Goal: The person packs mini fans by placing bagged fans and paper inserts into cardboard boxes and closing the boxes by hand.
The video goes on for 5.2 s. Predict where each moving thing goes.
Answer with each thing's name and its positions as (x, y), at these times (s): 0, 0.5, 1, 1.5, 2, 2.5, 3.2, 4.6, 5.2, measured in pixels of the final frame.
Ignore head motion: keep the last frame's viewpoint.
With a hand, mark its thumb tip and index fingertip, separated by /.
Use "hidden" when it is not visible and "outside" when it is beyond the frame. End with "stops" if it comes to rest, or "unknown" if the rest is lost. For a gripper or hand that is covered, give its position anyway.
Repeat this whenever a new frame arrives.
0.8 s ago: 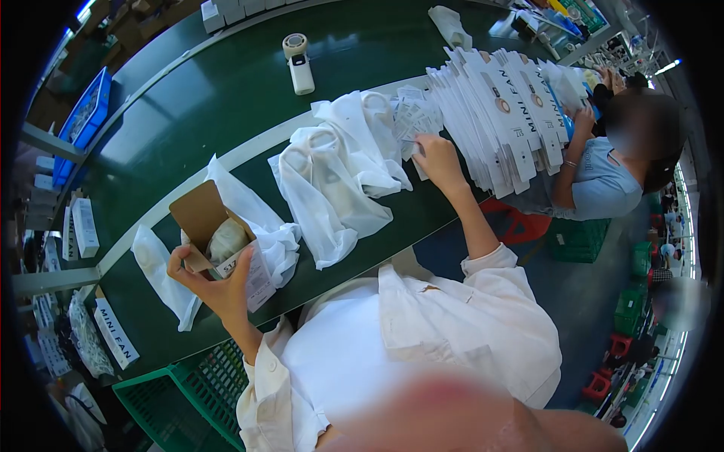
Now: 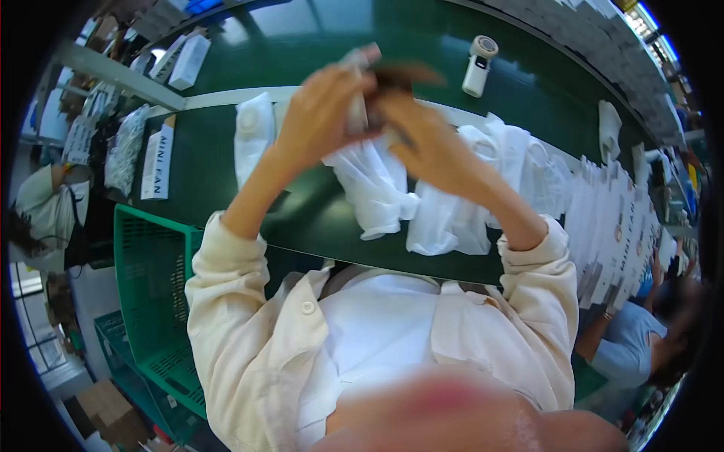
white mini fan cardboard box: (368, 96) (243, 44) stops
white mini fan cardboard box: (158, 160) (158, 160) (177, 160) (187, 159) (188, 148) (224, 120) (563, 122) (384, 179) (376, 184)
mini fan in white bag: (253, 136) (253, 136) (253, 136) (253, 136) (253, 136) (253, 136) (594, 51) (370, 139) (367, 161)
bare white handheld mini fan: (478, 66) (458, 51) (606, 157) (668, 262) hidden hidden hidden hidden hidden
small printed paper insert: hidden hidden (525, 236) (525, 236) (525, 236) (525, 236) (525, 236) (525, 236) (554, 240)
left hand: (374, 123)/(361, 81) (258, 69)/(250, 54) unknown
right hand: (401, 141)/(379, 125) (439, 58)/(478, 48) unknown

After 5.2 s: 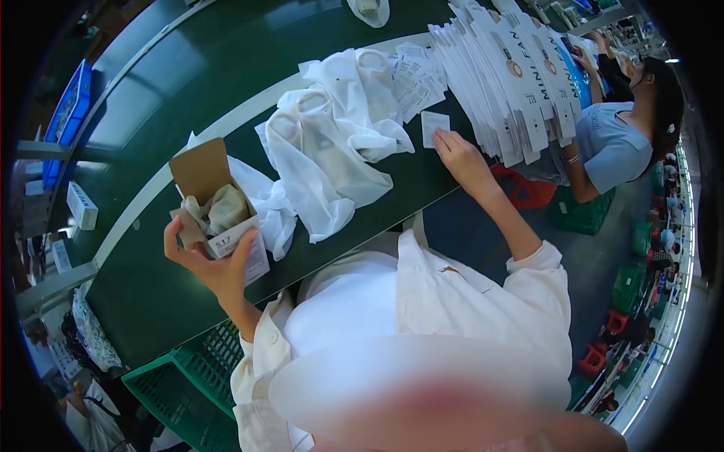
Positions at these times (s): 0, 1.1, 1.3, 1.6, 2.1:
white mini fan cardboard box: (226, 229) (243, 180) (229, 174) (213, 158) (138, 125)
mini fan in white bag: (223, 210) hidden hidden (228, 142) hidden
small printed paper insert: (436, 128) (213, 149) (191, 149) (178, 117) hidden
left hand: (256, 226)/(179, 220) (277, 192)/(214, 162) (264, 191)/(200, 164) (251, 167)/(183, 151) (162, 133)/(119, 124)
right hand: (443, 147)/(436, 133) (268, 151)/(250, 147) (258, 147)/(240, 144) (251, 129)/(245, 123) (216, 103)/(189, 112)

